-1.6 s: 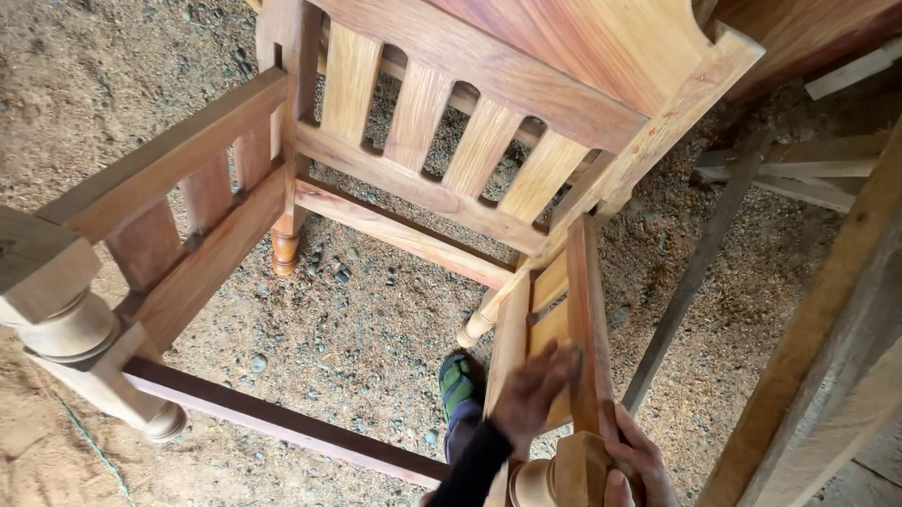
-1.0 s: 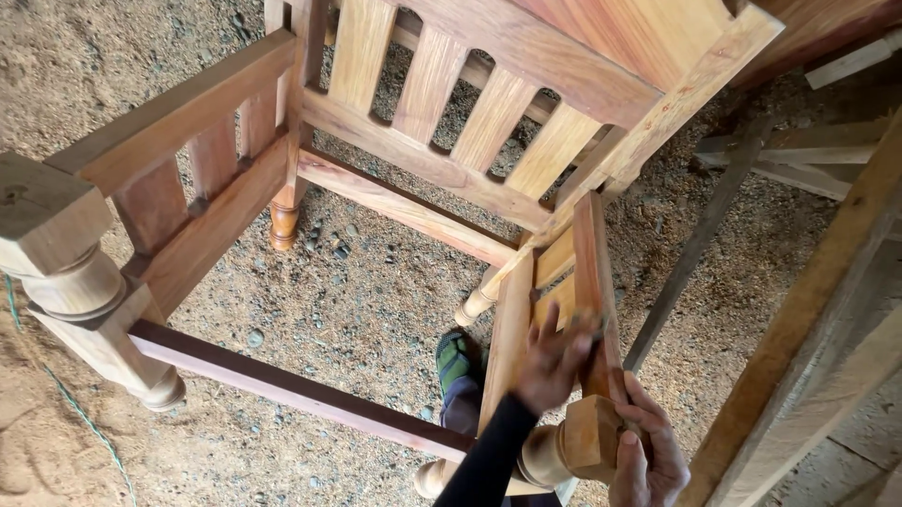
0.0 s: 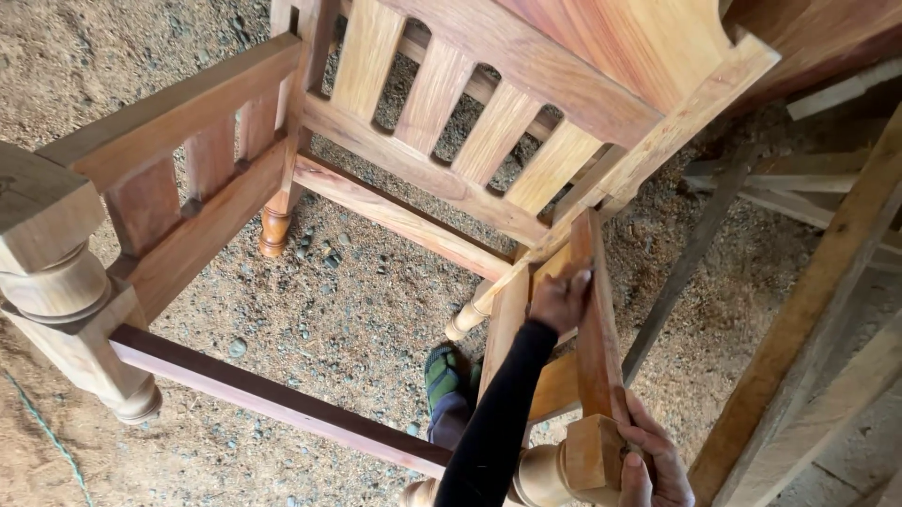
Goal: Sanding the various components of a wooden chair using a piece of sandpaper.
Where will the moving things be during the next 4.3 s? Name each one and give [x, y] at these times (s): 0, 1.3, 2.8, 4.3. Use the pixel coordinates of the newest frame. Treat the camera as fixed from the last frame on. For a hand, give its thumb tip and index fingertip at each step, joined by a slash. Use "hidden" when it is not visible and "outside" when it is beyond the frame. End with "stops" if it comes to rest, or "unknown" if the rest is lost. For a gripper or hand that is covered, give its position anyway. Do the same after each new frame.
small gray sandpaper piece: [588, 275] [585, 381] [602, 372] hidden
left hand: [587, 279]/[591, 270] [566, 382]/[579, 371] [580, 405]/[605, 387] [586, 250]/[579, 256]
right hand: [640, 443]/[624, 427] [643, 445]/[622, 424] [647, 464]/[640, 426] [613, 328]/[590, 327]

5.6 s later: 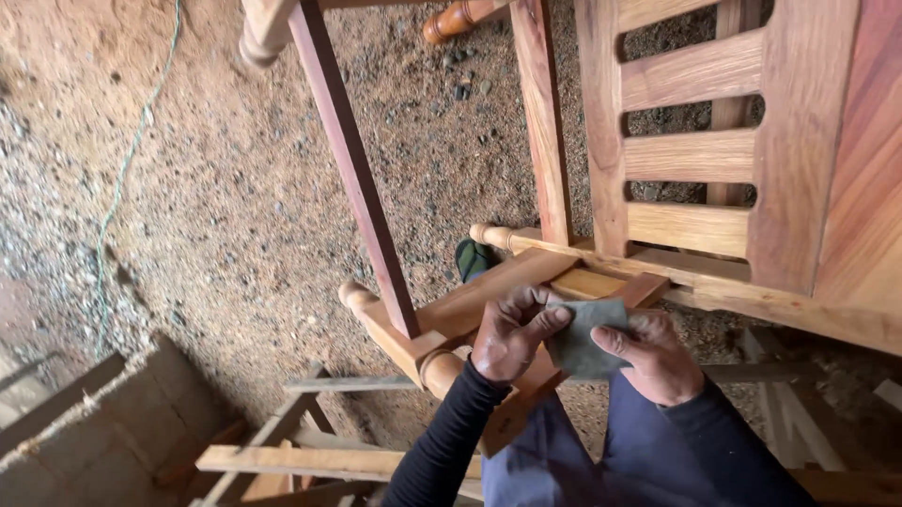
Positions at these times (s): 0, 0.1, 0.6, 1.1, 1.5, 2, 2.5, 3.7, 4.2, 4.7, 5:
small gray sandpaper piece: [588, 337] [601, 322] [534, 372] [550, 376] [538, 387] [532, 343] [527, 331] [513, 348] [492, 339] [492, 336] [524, 338]
left hand: [559, 313]/[561, 308] [532, 314]/[528, 298] [403, 320]/[397, 310] [412, 354]/[412, 337] [444, 399]/[454, 373] [466, 401]/[464, 380] stops
right hand: [601, 333]/[582, 320] [609, 335]/[593, 322] [554, 386]/[525, 363] [570, 383]/[543, 367] [563, 399]/[529, 379] [549, 351]/[530, 344] [542, 337]/[527, 334] [526, 349]/[512, 351] [511, 345]/[507, 349] [505, 336]/[496, 334] [540, 334]/[535, 346]

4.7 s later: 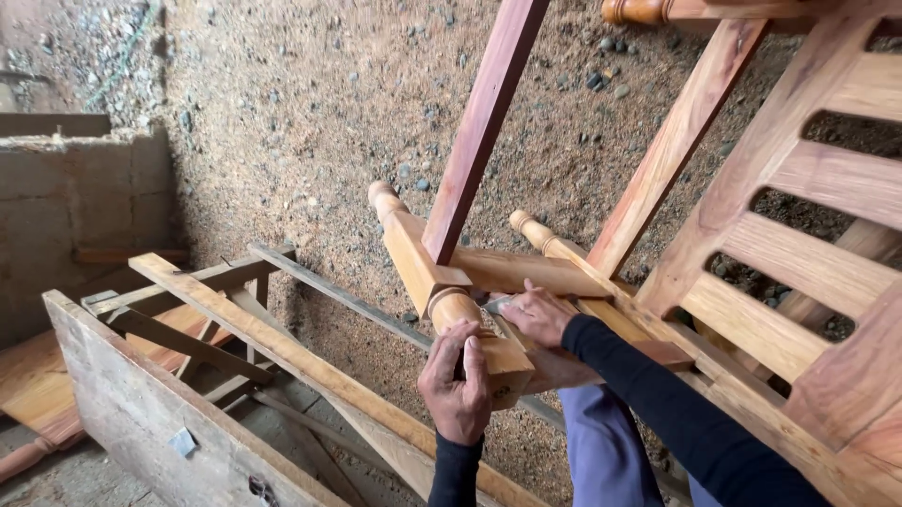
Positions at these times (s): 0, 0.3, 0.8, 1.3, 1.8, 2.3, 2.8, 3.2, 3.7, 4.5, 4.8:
small gray sandpaper piece: [499, 304] [532, 323] [527, 301] [526, 299] [525, 305] [539, 327] [525, 330] [525, 328] [510, 315] [563, 301] [587, 325]
right hand: [514, 311]/[502, 304] [551, 328]/[535, 337] [540, 311]/[532, 313] [536, 307]/[537, 310] [538, 320]/[527, 308] [547, 333]/[537, 330] [541, 333]/[520, 326] [539, 332]/[517, 327] [526, 320]/[509, 314] [570, 304]/[572, 306] [602, 324]/[581, 319]

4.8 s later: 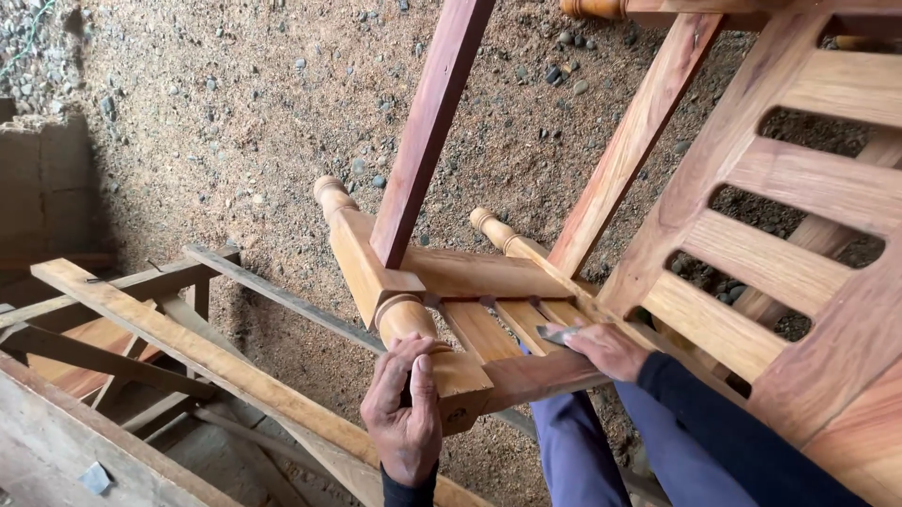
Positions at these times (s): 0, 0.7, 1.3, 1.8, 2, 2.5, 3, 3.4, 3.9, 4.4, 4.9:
small gray sandpaper piece: [554, 334] [531, 329] [531, 325] [527, 305] [545, 337] [559, 324] [603, 321] [600, 329] [604, 328] [592, 314] [574, 305]
right hand: [569, 333]/[547, 328] [547, 329]/[531, 323] [545, 329]/[527, 331] [535, 315]/[532, 315] [554, 333]/[549, 331] [564, 322]/[559, 324] [616, 323]/[611, 333] [601, 331]/[592, 332] [602, 325]/[598, 330] [592, 310]/[591, 311] [576, 313]/[579, 311]

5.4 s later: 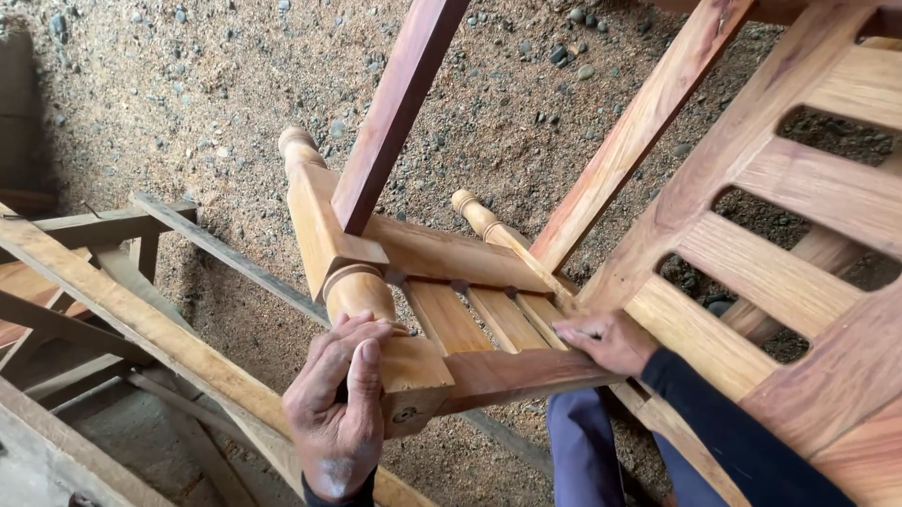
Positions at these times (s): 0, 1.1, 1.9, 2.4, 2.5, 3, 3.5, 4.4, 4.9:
small gray sandpaper piece: [567, 332] [545, 307] [568, 337] [561, 317] [545, 300] [549, 299] [538, 310] [536, 316] [463, 295]
left hand: [369, 342]/[380, 325] [362, 349]/[350, 326] [314, 392]/[312, 373] [315, 379]/[315, 363] [315, 379]/[315, 365] [320, 378]/[318, 363] [325, 377]/[322, 361] [329, 370]/[321, 355] [332, 364]/[325, 348]
right hand: [562, 333]/[553, 328] [545, 317]/[536, 311] [579, 340]/[562, 333] [569, 329]/[555, 321] [549, 307]/[543, 304] [543, 302]/[543, 300] [545, 316]/[539, 310] [546, 318]/[536, 312] [489, 320]/[481, 304]

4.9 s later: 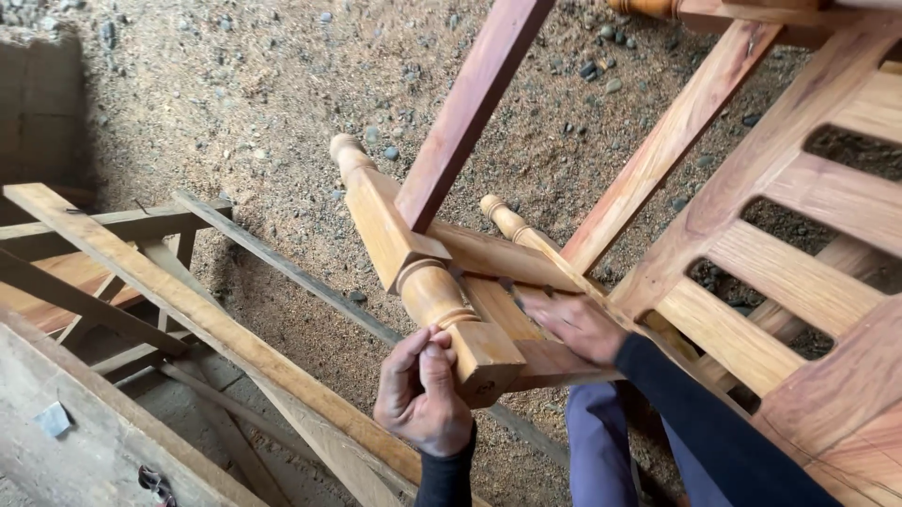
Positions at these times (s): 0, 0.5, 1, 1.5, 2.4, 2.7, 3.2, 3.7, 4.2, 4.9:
small gray sandpaper piece: [512, 293] [559, 318] [652, 414] [511, 369] [555, 318] [544, 314] [556, 304] [512, 284] [491, 328] [473, 270]
left hand: [426, 345]/[419, 331] [428, 343]/[421, 329] [559, 488]/[565, 449] [503, 371]/[501, 354] [557, 309]/[553, 310] [546, 302]/[547, 303] [565, 301]/[559, 297] [536, 285]/[537, 285] [493, 308]/[496, 308] [488, 273]/[496, 267]
right hand: [538, 316]/[527, 302] [563, 314]/[553, 306] [681, 389]/[654, 373] [529, 398]/[532, 344] [432, 374]/[441, 336] [430, 374]/[438, 339] [434, 374]/[449, 337] [431, 382]/[445, 345] [432, 379]/[439, 343] [445, 381]/[450, 344]

